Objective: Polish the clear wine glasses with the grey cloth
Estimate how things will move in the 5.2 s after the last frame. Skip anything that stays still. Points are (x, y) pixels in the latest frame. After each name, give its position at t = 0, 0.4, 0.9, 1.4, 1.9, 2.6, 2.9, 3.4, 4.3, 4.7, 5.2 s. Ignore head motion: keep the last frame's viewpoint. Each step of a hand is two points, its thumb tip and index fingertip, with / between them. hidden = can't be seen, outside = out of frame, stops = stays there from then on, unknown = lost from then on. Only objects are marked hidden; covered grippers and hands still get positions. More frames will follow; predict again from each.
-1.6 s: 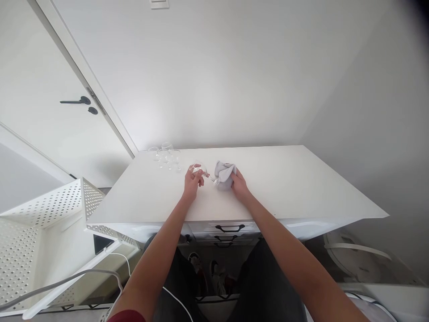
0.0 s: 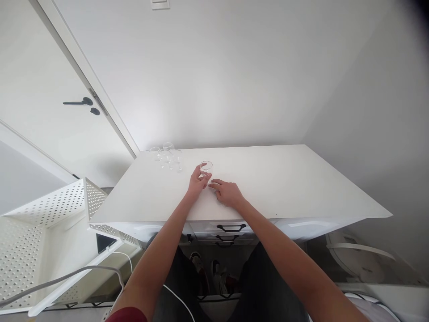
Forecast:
grey cloth: hidden hidden hidden hidden hidden hidden hidden hidden (253, 172) (229, 174) (236, 171)
clear wine glass: (206, 173) (207, 170) (209, 171) (246, 157) (269, 153) stops
clear wine glass: (176, 160) (176, 160) (176, 160) (176, 160) (176, 160) (176, 160) (176, 160) (176, 163) (200, 164) (195, 163) (195, 164)
left hand: (211, 173)/(207, 165) (211, 173)/(205, 163) (213, 174)/(207, 163) (206, 171)/(204, 168) (205, 172)/(206, 173) (185, 169)/(182, 171) (184, 169)/(178, 166) (180, 166)/(178, 162) (198, 166)/(198, 161) (192, 164)/(197, 161) (197, 167)/(194, 159)
right hand: (218, 191)/(209, 186) (218, 190)/(210, 185) (218, 190)/(209, 187) (246, 176)/(241, 169) (266, 171)/(262, 165) (265, 169)/(263, 162) (267, 169)/(263, 163) (266, 170)/(263, 165) (259, 170)/(253, 169) (236, 167)/(234, 170) (244, 165)/(243, 167)

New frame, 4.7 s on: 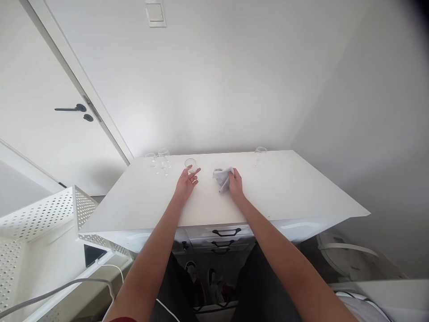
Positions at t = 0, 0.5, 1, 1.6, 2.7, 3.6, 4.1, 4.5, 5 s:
grey cloth: (223, 179) (230, 175) (220, 178) (215, 183) (216, 183) (217, 185) (215, 186) (222, 179) (227, 179)
clear wine glass: (190, 168) (191, 169) (201, 175) (205, 178) (204, 180) (205, 181) (205, 180) (211, 178) (214, 178)
left hand: (188, 169)/(192, 166) (192, 172)/(189, 164) (207, 183)/(203, 171) (208, 184)/(209, 173) (209, 184)/(207, 175) (209, 186)/(208, 176) (209, 183)/(208, 177) (213, 189)/(212, 173) (207, 183)/(204, 180)
right hand: (230, 171)/(228, 175) (238, 170)/(237, 171) (225, 174)/(226, 176) (217, 185)/(218, 166) (219, 188)/(217, 167) (216, 189)/(213, 170) (213, 191)/(213, 170) (219, 180)/(222, 171) (223, 178)/(226, 170)

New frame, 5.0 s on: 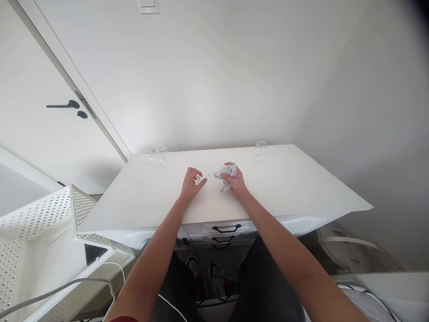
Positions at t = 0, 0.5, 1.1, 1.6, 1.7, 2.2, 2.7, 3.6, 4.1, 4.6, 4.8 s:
grey cloth: (227, 175) (231, 170) (217, 180) (224, 177) (216, 182) (220, 180) (220, 180) (219, 180) (226, 180) (208, 180) (203, 178)
clear wine glass: (213, 174) (214, 172) (212, 173) (214, 178) (212, 179) (213, 182) (213, 172) (213, 181) (215, 180) (214, 170) (208, 166)
left hand: (206, 180)/(203, 177) (204, 177)/(199, 181) (203, 176)/(197, 181) (207, 180)/(200, 184) (206, 179)/(198, 184) (207, 181)/(201, 184) (205, 175)/(199, 182) (207, 180)/(200, 183) (210, 179)/(207, 185) (204, 173)/(203, 185) (199, 170)/(202, 180)
right hand: (222, 175)/(226, 167) (235, 166)/(238, 161) (227, 168)/(219, 170) (222, 179)/(217, 178) (215, 186)/(212, 183) (221, 170)/(217, 174) unknown

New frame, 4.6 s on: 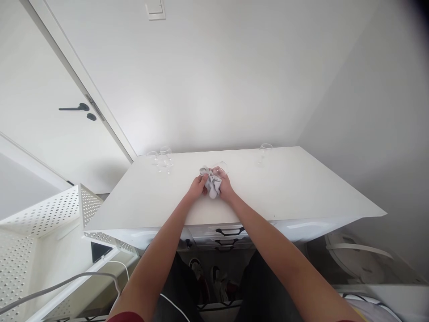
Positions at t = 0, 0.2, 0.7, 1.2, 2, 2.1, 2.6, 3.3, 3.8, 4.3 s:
grey cloth: (212, 182) (207, 179) (216, 183) (210, 194) (210, 189) (211, 190) (210, 189) (213, 186) (211, 187) (215, 182)
clear wine glass: (219, 172) (213, 167) (216, 167) (199, 175) (198, 176) (198, 176) (198, 175) (199, 175) (200, 174) (205, 176)
left hand: (209, 174)/(207, 186) (203, 171)/(206, 181) (204, 174)/(206, 172) (201, 172)/(196, 167) (198, 173)/(195, 167) (198, 173)/(195, 167) (198, 173)/(195, 167) (200, 175)/(195, 166) (207, 178)/(195, 168) (212, 180)/(203, 170)

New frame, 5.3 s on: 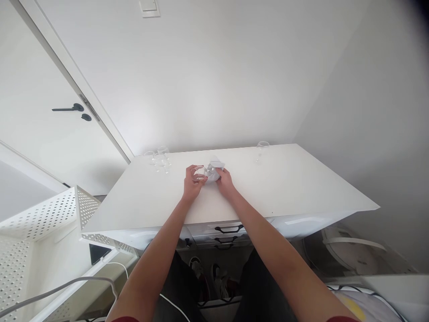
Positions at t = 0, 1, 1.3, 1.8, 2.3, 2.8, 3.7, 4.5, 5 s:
grey cloth: (213, 173) (212, 177) (206, 183) (212, 180) (229, 179) (277, 181) (285, 170) (285, 169) (270, 169)
clear wine glass: (202, 173) (199, 174) (194, 173) (195, 172) (217, 163) (263, 159) (272, 151) stops
left hand: (207, 178)/(198, 168) (203, 175)/(197, 170) (201, 173)/(193, 168) (201, 173)/(193, 165) (191, 170)/(190, 171) (191, 171)/(191, 173) (192, 171)/(192, 174) (191, 171)/(192, 174) (200, 173)/(201, 179)
right hand: (215, 168)/(213, 168) (218, 170)/(216, 176) (207, 183)/(202, 182) (201, 190)/(195, 186) (214, 182)/(214, 173) (257, 178)/(258, 172) (266, 168)/(266, 162) (266, 168)/(266, 161) (259, 169)/(259, 168)

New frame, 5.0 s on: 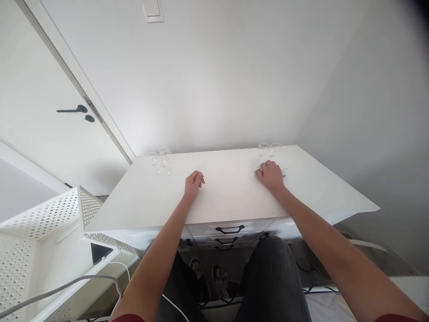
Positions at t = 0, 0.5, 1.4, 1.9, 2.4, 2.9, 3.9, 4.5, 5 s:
grey cloth: (270, 170) (211, 177) (208, 180) (212, 184) (210, 179) (210, 176) (214, 179) (218, 172) (217, 172)
left hand: (201, 173)/(202, 180) (207, 177)/(206, 183) (193, 169)/(195, 179) (197, 170)/(199, 176) (191, 170)/(189, 169) (198, 173)/(195, 168) unknown
right hand: (260, 169)/(259, 169) (217, 169)/(214, 172) (217, 169)/(216, 175) (224, 165)/(222, 169) (227, 167)/(231, 159) (222, 173)/(224, 165) (226, 168)/(225, 169) (231, 164)/(227, 164) (231, 165)/(227, 164)

